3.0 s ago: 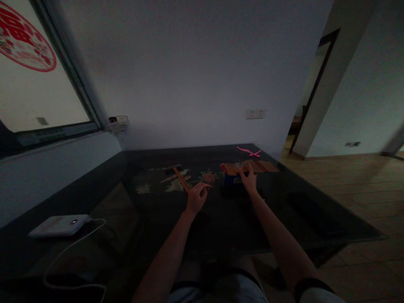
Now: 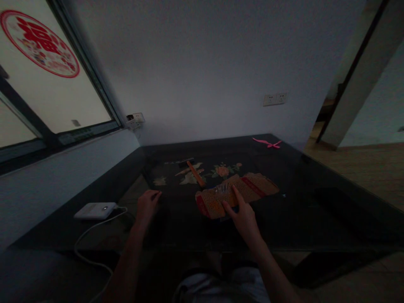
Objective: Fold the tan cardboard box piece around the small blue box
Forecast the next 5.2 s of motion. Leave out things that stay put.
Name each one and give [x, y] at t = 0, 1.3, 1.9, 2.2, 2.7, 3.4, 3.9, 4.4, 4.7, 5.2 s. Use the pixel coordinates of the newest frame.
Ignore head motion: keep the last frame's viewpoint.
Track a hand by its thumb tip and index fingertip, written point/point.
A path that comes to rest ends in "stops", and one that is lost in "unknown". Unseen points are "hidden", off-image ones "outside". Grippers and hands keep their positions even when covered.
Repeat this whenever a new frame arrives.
left hand: [161, 193]/[161, 195] [207, 190]/[209, 186] [217, 190]/[218, 191] [197, 184]/[198, 185] [148, 199]/[148, 199] [150, 199]/[150, 198] [149, 202]/[150, 201] [148, 201]/[150, 199] [156, 192]/[160, 190] [224, 190]/[224, 190]

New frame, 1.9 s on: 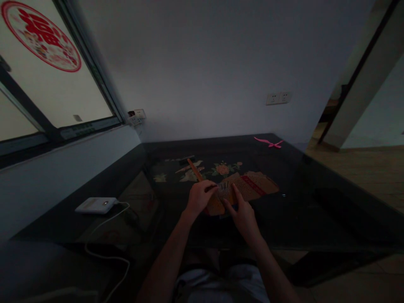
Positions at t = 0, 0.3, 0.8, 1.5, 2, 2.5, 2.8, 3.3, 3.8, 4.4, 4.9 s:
left hand: [217, 187]/[218, 188] [197, 181]/[198, 182] [148, 195]/[149, 195] [150, 194]/[151, 194] [149, 197]/[150, 197] [148, 197]/[151, 195] [157, 188]/[160, 186] [224, 187]/[224, 188] [223, 184]/[223, 185] [191, 179]/[191, 180] [149, 193]/[148, 193]

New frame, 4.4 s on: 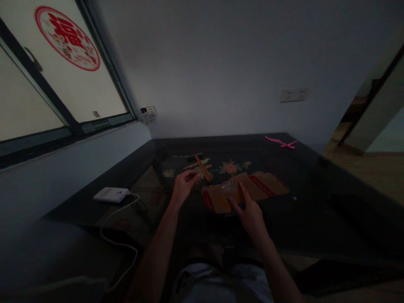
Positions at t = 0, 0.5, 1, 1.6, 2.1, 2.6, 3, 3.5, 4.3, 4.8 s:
tan cardboard piece with red stripes: [244, 190] [244, 191] [244, 191] [245, 191] [245, 190] [244, 190] [244, 190] [243, 190] [209, 186] [207, 179]
small blue box: hidden hidden hidden hidden hidden hidden hidden hidden [193, 218] [194, 204]
left hand: [199, 176]/[199, 177] [158, 187]/[157, 188] [158, 186]/[158, 186] [217, 181]/[220, 179] [235, 183]/[236, 185] [202, 176]/[203, 178] [166, 187]/[169, 188] [162, 190]/[169, 188] [198, 213]/[195, 197] [198, 202]/[193, 190]
right hand: [232, 198]/[242, 185] [232, 198]/[242, 184] [232, 198]/[242, 185] [232, 198]/[241, 185] [232, 198]/[241, 185] [231, 198]/[241, 185] [232, 198]/[241, 185] [232, 199]/[240, 185] [196, 201]/[203, 184] [213, 203]/[217, 185]

